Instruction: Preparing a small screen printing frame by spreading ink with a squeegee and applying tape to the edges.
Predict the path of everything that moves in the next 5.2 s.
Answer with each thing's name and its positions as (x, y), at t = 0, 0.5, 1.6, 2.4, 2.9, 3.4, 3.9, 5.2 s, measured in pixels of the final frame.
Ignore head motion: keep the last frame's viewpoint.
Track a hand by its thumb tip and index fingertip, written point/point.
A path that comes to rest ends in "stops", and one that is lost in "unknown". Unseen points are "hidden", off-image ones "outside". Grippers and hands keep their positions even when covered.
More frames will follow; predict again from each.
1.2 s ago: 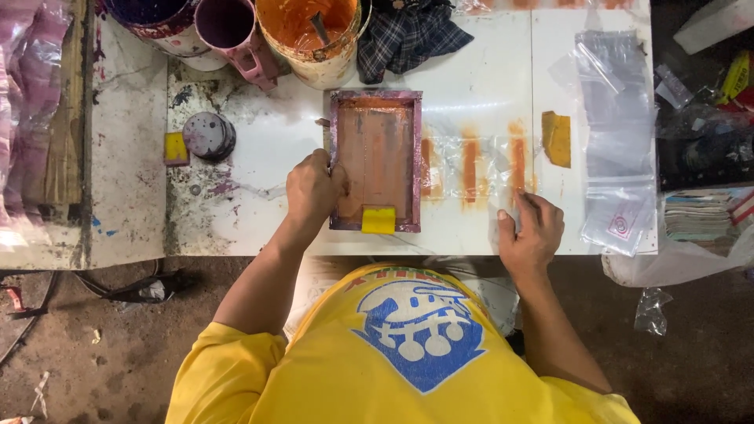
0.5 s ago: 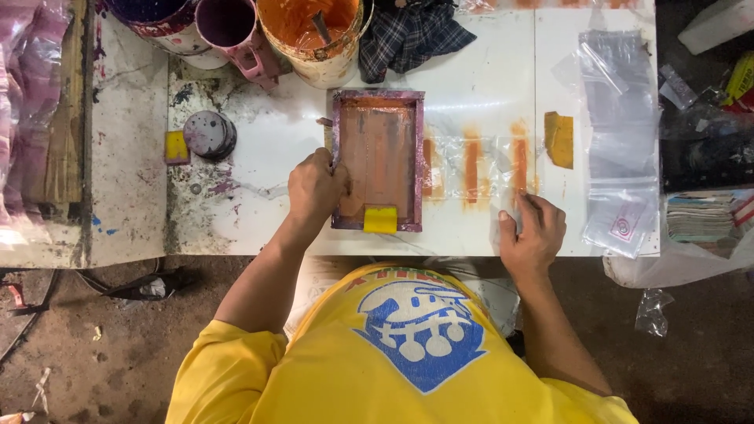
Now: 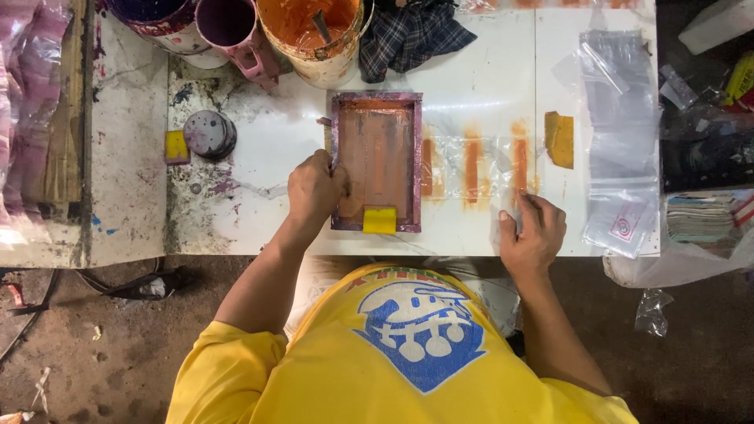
yellow squeegee: (379, 220) (379, 220) (379, 220) (379, 220) (379, 220) (380, 220) (386, 201) (391, 111)
left hand: (335, 171)/(328, 172) (336, 171)/(328, 172) (312, 190)/(304, 182) (318, 192)/(311, 183) (321, 199)/(309, 180) (355, 218)/(341, 181) (360, 227)/(337, 175) (363, 232)/(337, 177)
right hand: (500, 212)/(516, 195) (500, 212)/(516, 195) (501, 213)/(515, 200) (509, 212)/(521, 198) (508, 215)/(522, 199) (377, 248)/(380, 224) (379, 208)/(381, 199) (386, 121)/(394, 114)

